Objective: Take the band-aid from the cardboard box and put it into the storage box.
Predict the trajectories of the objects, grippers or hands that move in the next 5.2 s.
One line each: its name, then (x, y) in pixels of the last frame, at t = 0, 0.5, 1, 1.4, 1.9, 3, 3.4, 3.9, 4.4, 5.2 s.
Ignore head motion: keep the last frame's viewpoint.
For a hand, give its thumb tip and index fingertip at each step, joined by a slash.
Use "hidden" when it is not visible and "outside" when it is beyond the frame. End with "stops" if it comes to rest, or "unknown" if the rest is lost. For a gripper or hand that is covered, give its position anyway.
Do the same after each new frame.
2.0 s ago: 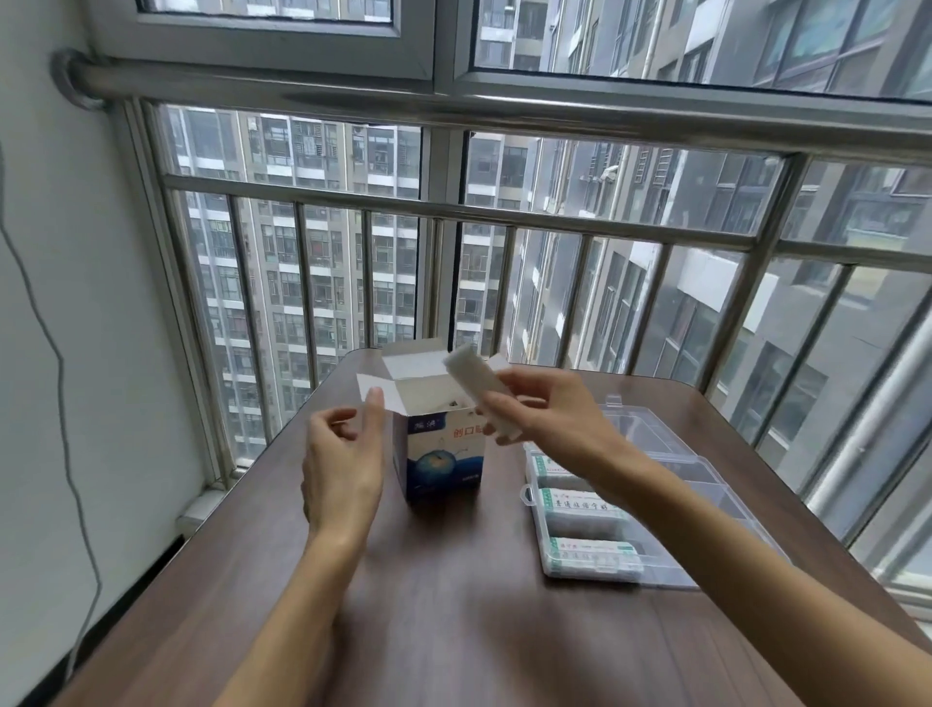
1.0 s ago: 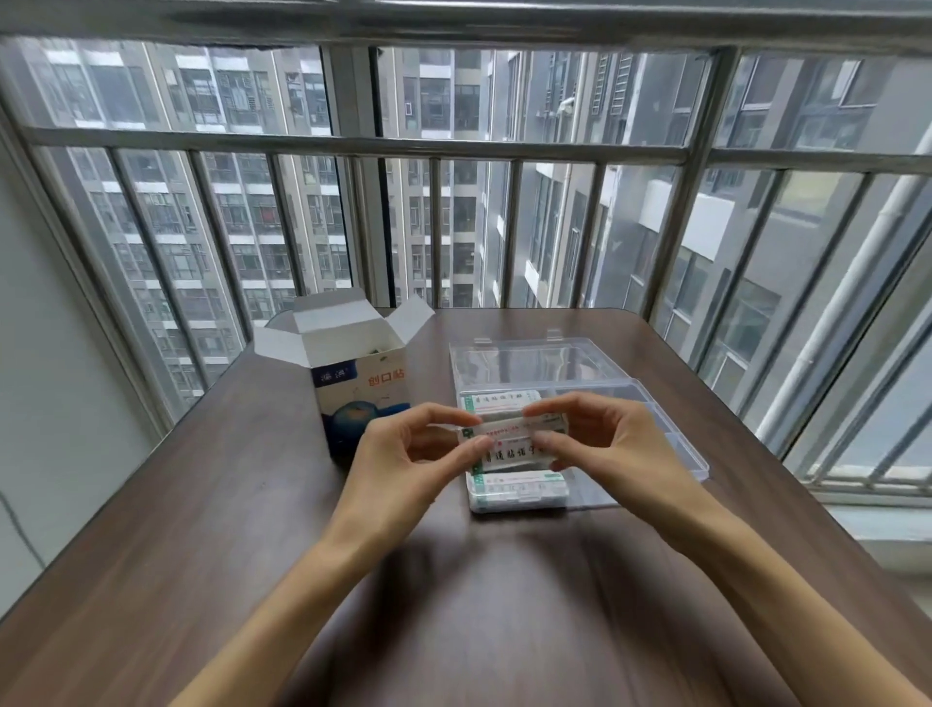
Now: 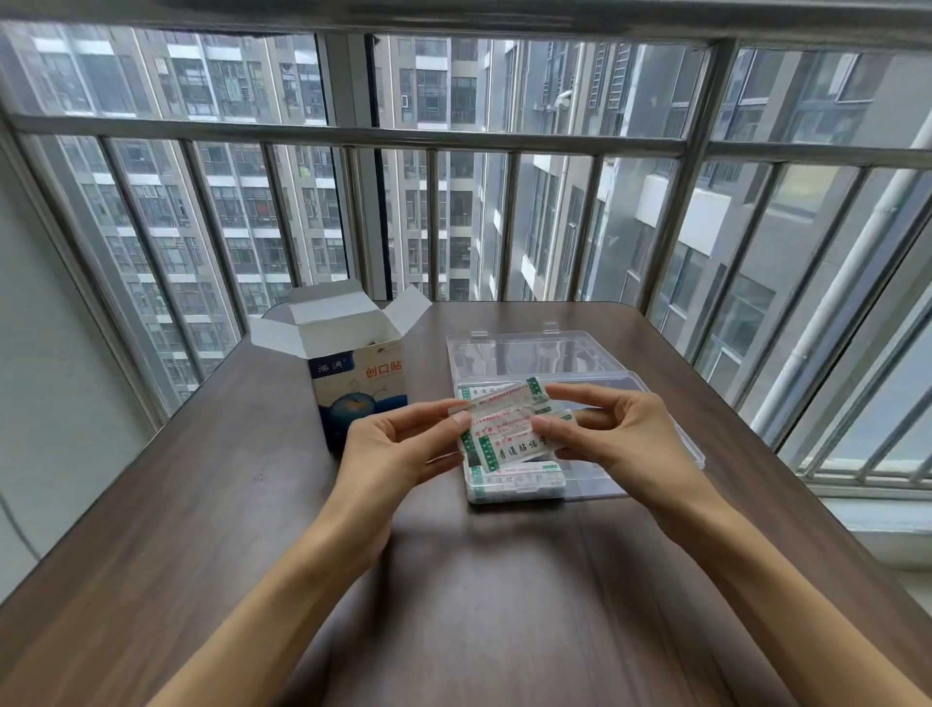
blue and white cardboard band-aid box: (354, 378) (354, 378) (354, 378) (354, 378) (354, 378) (354, 378) (354, 378) (350, 370) (374, 374) (375, 370)
white and green wrapped band-aid: (521, 442) (522, 443) (509, 470) (518, 469) hidden hidden hidden hidden hidden hidden
white and green wrapped band-aid: (502, 402) (468, 369) (488, 424) (494, 422) (515, 467) (514, 472) (505, 476) stops
left hand: (469, 418)/(475, 401) (430, 385)/(439, 371) (450, 416)/(456, 408) (454, 415)/(459, 409) (499, 456)/(488, 444) (512, 479)/(485, 450) (501, 448)/(478, 414) (293, 333)/(284, 350) (321, 365)/(306, 411) (330, 345)/(353, 338)
right hand: (534, 422)/(533, 384) (536, 424)/(546, 417) (509, 453)/(514, 452) (551, 452)/(526, 415) (524, 459)/(515, 455) (542, 461)/(576, 470) (523, 435)/(559, 443) (369, 359)/(357, 347) (423, 389)/(385, 378) (393, 376)/(376, 372)

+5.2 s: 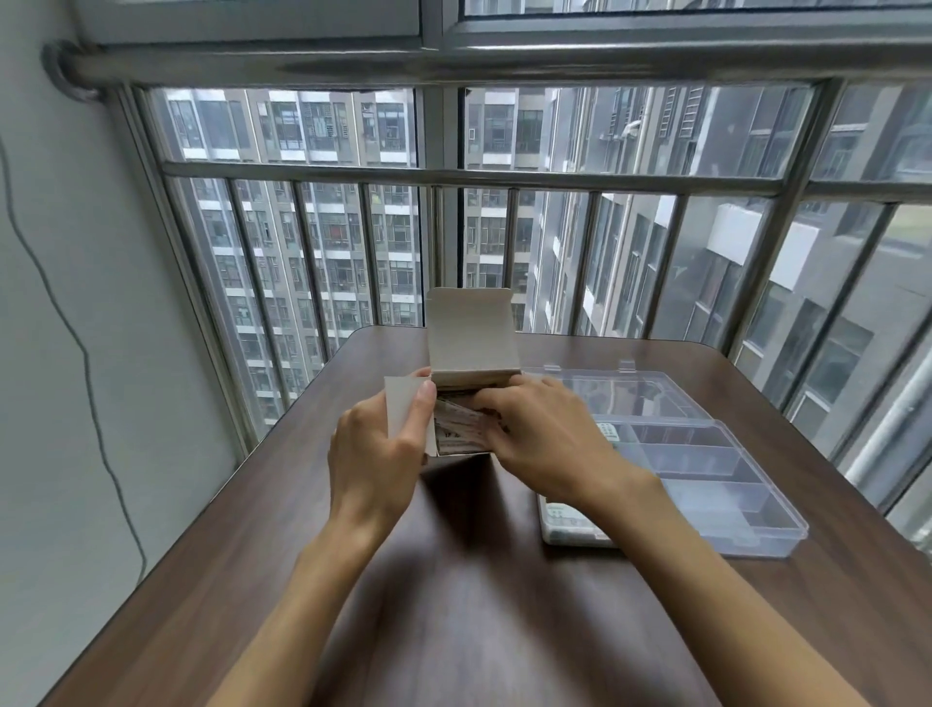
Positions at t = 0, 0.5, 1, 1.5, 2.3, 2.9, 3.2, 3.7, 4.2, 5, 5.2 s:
blue and white cardboard band-aid box: (466, 404) (481, 406) (446, 414) stops
bunch of white and green band-aids: (463, 423) (481, 429) (484, 355) (513, 380) (545, 453) (501, 425) (525, 439) (546, 444) (548, 435) (548, 446) (537, 449)
white and green wrapped band-aid: hidden hidden hidden hidden (654, 439) (608, 521) (621, 525) stops
white and green wrapped band-aid: hidden hidden hidden hidden hidden hidden hidden hidden (581, 421) (589, 443) (596, 429)
left hand: (427, 378)/(448, 373) (442, 385)/(455, 374) (391, 372)/(408, 397) (414, 335)/(432, 360) (556, 415)/(565, 427) (497, 386)/(512, 399) (523, 396)/(539, 417) (553, 428)/(576, 442) (554, 424)/(569, 436) (567, 427)/(570, 441) (555, 437)/(570, 439)
right hand: (479, 410)/(462, 404) (454, 438)/(464, 425) (492, 347)/(467, 354) (515, 373)/(489, 385) (607, 435)/(588, 416) (585, 501)/(573, 503) (578, 456)/(564, 453) (557, 440)/(536, 479) (572, 442)/(563, 447) (567, 453)/(557, 431) (573, 446)/(561, 429)

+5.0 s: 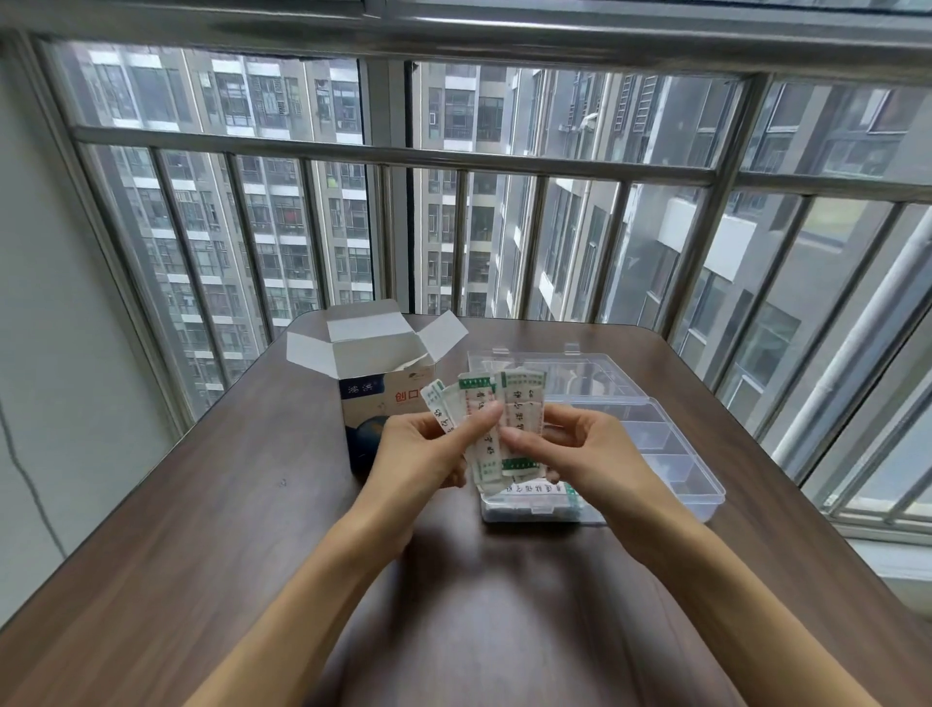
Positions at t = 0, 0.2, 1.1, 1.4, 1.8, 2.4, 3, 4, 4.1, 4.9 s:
bunch of white and green band-aids: (485, 424) (475, 428) (496, 453) (496, 458) (495, 459) (428, 411) (450, 423) (478, 414) (489, 408) (508, 420)
white and green wrapped band-aid: (521, 418) (528, 405) (540, 391) (518, 425) (513, 428) (524, 482) stops
left hand: (503, 404)/(506, 418) (492, 415)/(507, 416) (523, 430)/(521, 435) (525, 439)/(521, 446) (525, 435)/(512, 456) (424, 359)/(409, 432) (447, 372)/(439, 429) (477, 400)/(496, 395) (469, 401)/(500, 396) (490, 402)/(514, 414)
right hand: (503, 430)/(494, 410) (509, 423)/(498, 407) (537, 395)/(519, 413) (506, 430)/(485, 447) (509, 435)/(486, 451) (536, 468)/(504, 465) (490, 408)/(489, 404) (544, 366)/(541, 347) (524, 392)/(512, 377) (522, 423)/(508, 399)

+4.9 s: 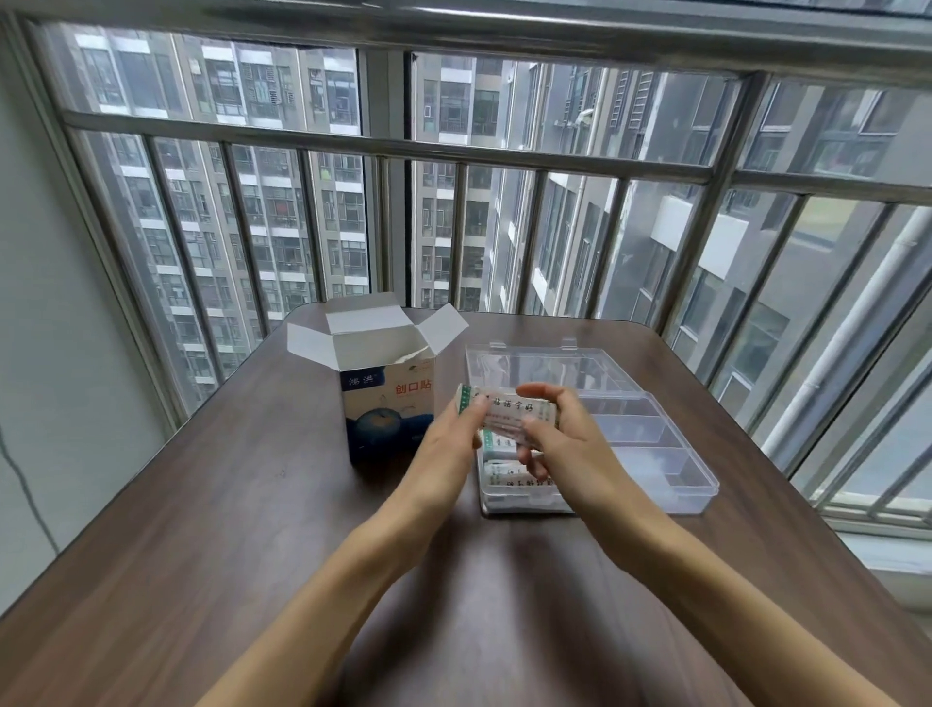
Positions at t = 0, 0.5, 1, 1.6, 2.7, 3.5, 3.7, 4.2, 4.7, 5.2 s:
bunch of white and green band-aids: (508, 413) (522, 463) (529, 475) (527, 479) (535, 478) (539, 483) (534, 484) stops
left hand: (490, 395)/(515, 407) (511, 456)/(508, 443) (513, 453)/(518, 452) (506, 455)/(507, 457) (517, 466)/(515, 468) (517, 472)/(519, 472) (514, 465)/(513, 464) (501, 459)/(511, 462) (330, 317)/(312, 290) (359, 384)/(360, 345)
right hand: (521, 416)/(508, 392) (539, 466)/(529, 464) (544, 458)/(520, 448) (527, 461)/(502, 459) (570, 459)/(600, 475) (553, 469)/(561, 470) (556, 477)/(545, 472) (541, 474)/(535, 471) (434, 355)/(422, 309) (415, 426)/(428, 425)

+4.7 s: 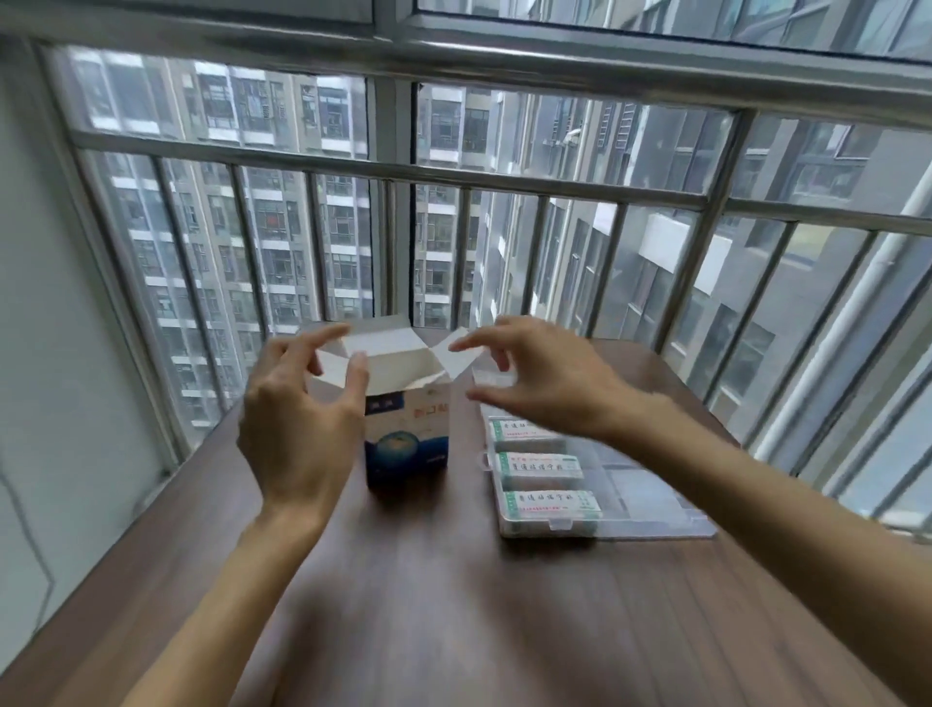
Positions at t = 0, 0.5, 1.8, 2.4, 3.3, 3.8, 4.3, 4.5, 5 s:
blue and white cardboard band-aid box: (403, 413) (419, 413) (400, 437) (406, 424) stops
bunch of white and green band-aids: hidden hidden (417, 362) (535, 372) (595, 374) (556, 374) (566, 387) (562, 390) (557, 391)
white and green wrapped band-aid: hidden hidden hidden hidden hidden (614, 349) (608, 357) (587, 366) (623, 327)
left hand: (359, 345)/(341, 319) (388, 411)/(384, 371) (348, 387)/(332, 343) (385, 344)/(357, 336) (582, 360)/(601, 363) (566, 358)/(586, 353) (573, 362)/(602, 368) (569, 364)/(591, 369) (569, 359)/(592, 378)
right hand: (458, 381)/(445, 336) (440, 451)/(451, 450) (419, 361)/(418, 350) (533, 379)/(513, 390) (607, 373)/(590, 379) (609, 358)/(596, 359) (605, 363)/(598, 365) (590, 369)/(584, 372) (620, 336)/(610, 332)

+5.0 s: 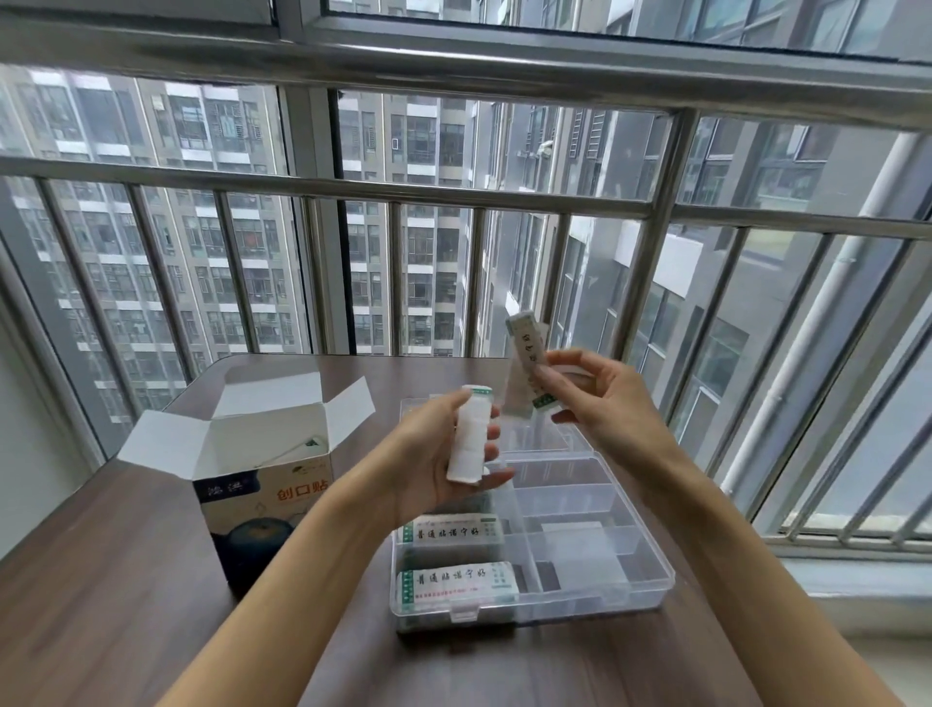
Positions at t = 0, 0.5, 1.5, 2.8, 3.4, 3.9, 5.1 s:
bunch of white and green band-aids: (470, 434) (469, 417) (482, 406) (452, 409) (469, 410) (501, 406) (512, 447)
white and green wrapped band-aid: (532, 360) (543, 386) (544, 429) (550, 495) stops
left hand: (484, 395)/(511, 417) (500, 403)/(508, 406) (504, 422)/(511, 402) (457, 393)/(482, 376) (468, 398)/(482, 382) (494, 401)/(517, 407) (514, 417)/(563, 435)
right hand: (534, 370)/(526, 363) (552, 388)/(540, 367) (549, 429)/(536, 401) (538, 474)/(524, 473) (553, 462)/(540, 444) (508, 428)/(502, 435) (536, 405)/(496, 408)

